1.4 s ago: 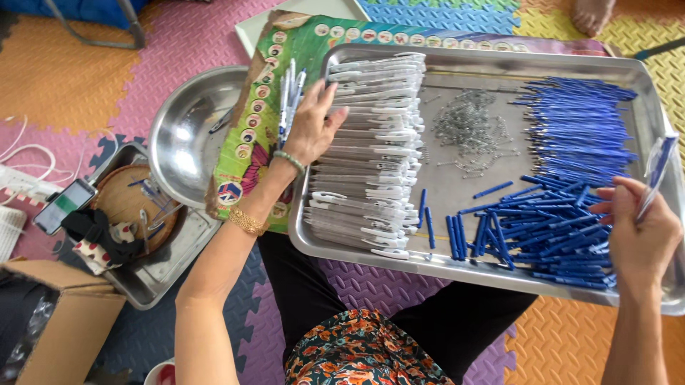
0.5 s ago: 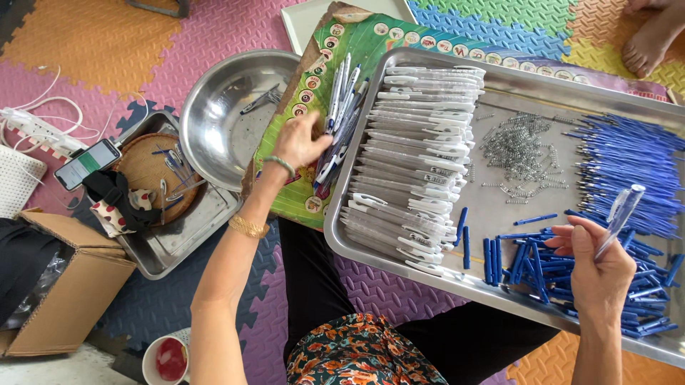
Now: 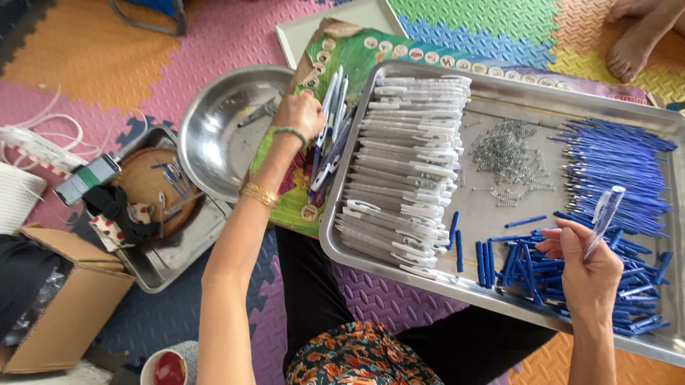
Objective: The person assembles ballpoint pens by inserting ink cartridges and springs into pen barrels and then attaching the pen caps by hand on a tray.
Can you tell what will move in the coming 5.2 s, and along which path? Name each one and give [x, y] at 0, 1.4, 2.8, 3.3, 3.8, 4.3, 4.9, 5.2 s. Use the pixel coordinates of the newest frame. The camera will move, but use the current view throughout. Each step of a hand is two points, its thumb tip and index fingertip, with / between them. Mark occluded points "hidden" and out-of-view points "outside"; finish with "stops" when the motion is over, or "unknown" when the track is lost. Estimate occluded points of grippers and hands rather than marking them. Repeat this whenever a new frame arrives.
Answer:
clear pen with blue button: [601, 224] [608, 257] [578, 272] [642, 262] [642, 187] [539, 227] [668, 226] outside
clear pen with white clip: hidden [460, 222] [461, 231] [460, 242] [459, 266] [422, 268] [432, 255] [465, 212]
blue pen plunger: hidden [469, 169] [491, 187] [500, 203] [538, 225] [511, 265] hidden hidden
thin blue ink refill: hidden hidden hidden hidden hidden [493, 232] [580, 230] [617, 214]
left hand: [317, 116]/[315, 127] [460, 212]/[475, 176] [472, 218]/[481, 201] [472, 226]/[487, 218] [476, 256]/[496, 244] [450, 259]/[471, 241] [468, 251]/[489, 234] [488, 208]/[477, 219]
right hand: [568, 229]/[556, 222] [542, 239]/[504, 245] [480, 228]/[493, 228] [549, 226]/[525, 238] [584, 196]/[544, 217] [523, 240]/[513, 242] [618, 223]/[606, 227] [672, 208]/[656, 215]

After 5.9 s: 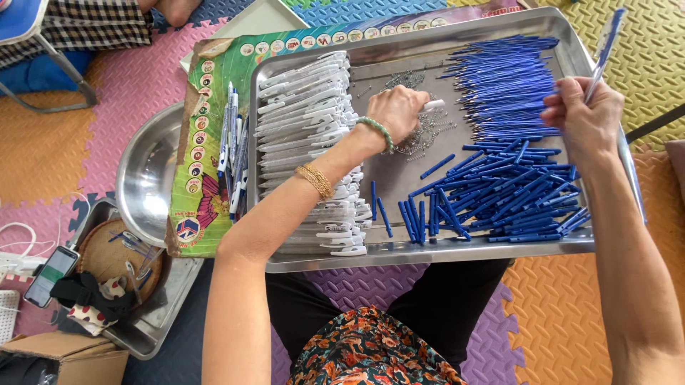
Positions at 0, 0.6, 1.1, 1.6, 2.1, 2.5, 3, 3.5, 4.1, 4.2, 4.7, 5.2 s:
clear pen with blue button: [599, 64] [610, 171] [598, 180] [606, 181] [608, 178] [449, 175] [381, 201] [491, 198] [469, 202] [468, 201] [470, 210] [432, 273]
clear pen with white clip: [407, 110] [252, 64] [289, 132] hidden hidden hidden hidden hidden hidden hidden hidden hidden
clear pen with white clip: hidden hidden hidden hidden [223, 125] [337, 190] [336, 194] [364, 206] [374, 211] [374, 212] [377, 216] [379, 214]
blue pen plunger: hidden hidden hidden hidden hidden hidden hidden [357, 153] [378, 161] [379, 161] stops
left hand: [415, 116]/[415, 113] [245, 54]/[211, 34] [277, 120]/[262, 123] [225, 150]/[221, 142] [227, 146]/[225, 143] [319, 197]/[326, 183] [351, 215]/[351, 178] [363, 206]/[376, 178] [379, 218]/[387, 183] [380, 219]/[388, 184] [376, 222]/[389, 192] [382, 218]/[389, 192]
right hand: [568, 77]/[561, 80] [631, 121]/[607, 133] [619, 121]/[590, 138] [605, 134]/[595, 137] [610, 131]/[593, 142] [443, 189]/[431, 170] [389, 221]/[382, 216] [446, 190]/[420, 208] [393, 200]/[402, 195] [393, 201]/[402, 196] [394, 203]/[405, 198] [378, 219]/[385, 222]

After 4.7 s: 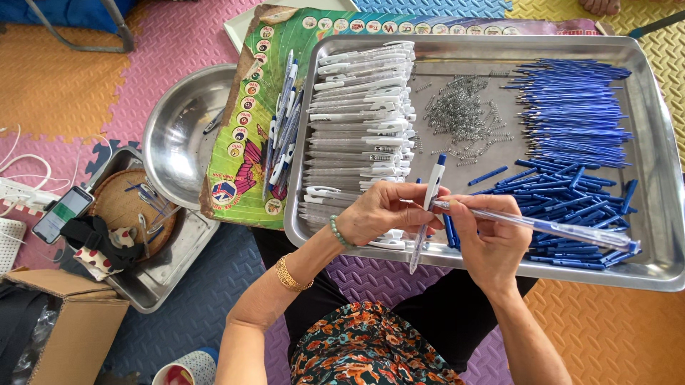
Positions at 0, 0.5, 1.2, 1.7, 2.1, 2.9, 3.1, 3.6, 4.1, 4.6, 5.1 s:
clear pen with blue button: [535, 225] [480, 280] [494, 177] [598, 138] [523, 171] [619, 84] [626, 89] [682, 121] [669, 143] [655, 178] [644, 206]
clear pen with white clip: [427, 214] [426, 213] [422, 253] [411, 282] [413, 269] [416, 105] [417, 73] [395, 99] [358, 123] hidden hidden
clear pen with white clip: hidden hidden hidden hidden hidden hidden hidden hidden hidden [267, 161] [248, 155]
blue pen plunger: [441, 159] [442, 159] [480, 174] [510, 185] [420, 216] stops
thin blue ink refill: hidden hidden hidden [466, 229] [468, 208] [525, 123] [534, 126] hidden hidden hidden hidden
left hand: [427, 220]/[443, 192] [429, 217]/[438, 193] [428, 258]/[451, 217] [417, 282]/[451, 235] [421, 267]/[453, 218] [434, 111]/[430, 109] [444, 116]/[438, 106] [408, 96]/[406, 100] [358, 133]/[370, 119] [271, 132]/[271, 129] [258, 152]/[254, 128]
right hand: [452, 204]/[464, 200] [430, 217]/[438, 221] [450, 195]/[445, 198] [534, 154]/[532, 172] [491, 191]/[475, 186] [571, 102]/[563, 114] [580, 109]/[574, 117] [641, 134]/[631, 140] [641, 153]/[637, 149] [639, 156]/[634, 154] [667, 177]/[648, 176]

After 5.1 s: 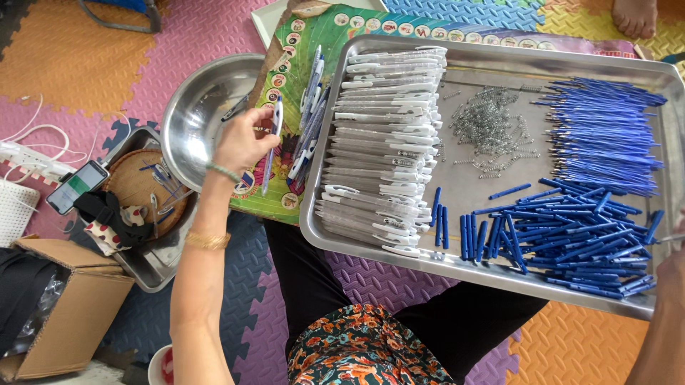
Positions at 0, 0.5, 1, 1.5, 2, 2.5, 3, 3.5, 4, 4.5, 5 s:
clear pen with blue button: [671, 237] [556, 217] [533, 215] [532, 217] [576, 222] [547, 147] [523, 184] [554, 129] [618, 124] outside outside
clear pen with white clip: [272, 144] [398, 186] [421, 200] [422, 202] [426, 213] [434, 252] [414, 258] [426, 212] [433, 127] [476, 130] [409, 118]
blue pen plunger: [279, 97] [414, 128] [445, 149] [449, 150] [463, 164] [491, 200] [503, 237] hidden hidden hidden hidden
thin blue ink refill: hidden hidden hidden hidden hidden hidden [477, 199] [493, 173] [541, 146] [580, 148] hidden
left hand: [282, 142]/[280, 118] [400, 188]/[410, 156] [423, 206]/[436, 178] [426, 207]/[437, 179] [435, 217]/[447, 192] [441, 256]/[470, 210] [424, 257]/[460, 210] [441, 215]/[473, 178] [435, 122]/[433, 123] [485, 139]/[491, 142] [421, 132]/[435, 115]
right hand: outside/[679, 207] [474, 206]/[486, 198] [453, 198]/[463, 190] [448, 198]/[458, 193] [492, 193]/[475, 208] [519, 164]/[499, 183] [518, 210]/[511, 215] [517, 154]/[506, 161] [580, 132]/[571, 138] [639, 136]/[625, 146] outside

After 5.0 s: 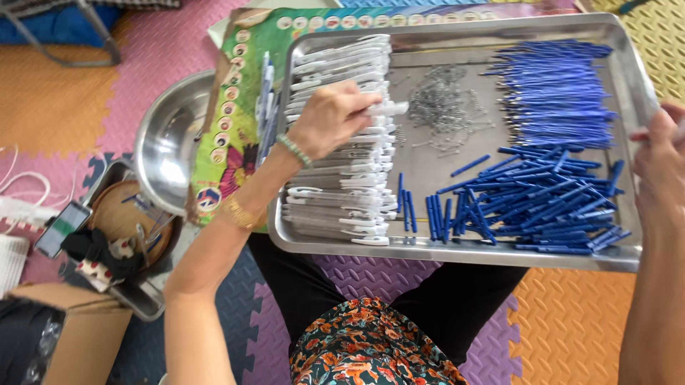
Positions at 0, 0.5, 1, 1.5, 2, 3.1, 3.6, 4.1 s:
clear pen with blue button: [679, 134] hidden hidden hidden hidden [528, 220] [517, 218] [447, 286]
clear pen with white clip: [359, 109] [328, 145] hidden hidden hidden hidden hidden hidden
clear pen with white clip: hidden hidden hidden [265, 95] [281, 92] [417, 211] stops
left hand: [373, 121]/[382, 102] [319, 144]/[295, 126] [264, 143]/[266, 133] [265, 115]/[261, 111] [294, 152]/[292, 131] [418, 230]/[430, 189] [418, 223]/[425, 190] [421, 218]/[426, 188]
right hand: [660, 113]/[655, 108] [643, 138]/[632, 138] [640, 142]/[632, 138] [630, 144]/[620, 141] [579, 161]/[566, 163] [450, 208]/[465, 207] [438, 202]/[452, 202] [422, 228]/[421, 236]

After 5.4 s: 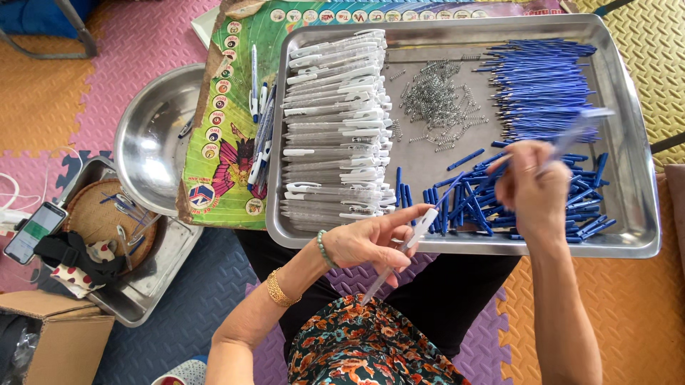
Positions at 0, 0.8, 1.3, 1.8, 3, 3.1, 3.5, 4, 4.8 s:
clear pen with blue button: [565, 141] [591, 83] [600, 87] [661, 98] [601, 158] [600, 158] [592, 166] [579, 183] [537, 206]
clear pen with white clip: [399, 257] [387, 140] [407, 101] [341, 96] hidden hidden hidden hidden hidden
clear pen with white clip: hidden hidden hidden hidden hidden hidden hidden [258, 147] [245, 161]
thin blue ink refill: [447, 191] [493, 114] [510, 109] hidden hidden hidden hidden hidden hidden
left hand: [404, 264]/[432, 208] [395, 147]/[409, 137] [417, 99]/[414, 103] [334, 104]/[342, 92] [277, 121]/[261, 98] [273, 120]/[260, 97] [266, 119]/[260, 110] [268, 145]/[259, 144] [251, 155]/[251, 143]
right hand: [514, 148]/[505, 163] [538, 89]/[526, 100] [556, 87]/[545, 98] [621, 110]/[616, 110] [570, 154]/[556, 156] [568, 157]/[554, 159] [558, 165]/[546, 166] [539, 177]/[527, 177] [495, 202]/[483, 199]

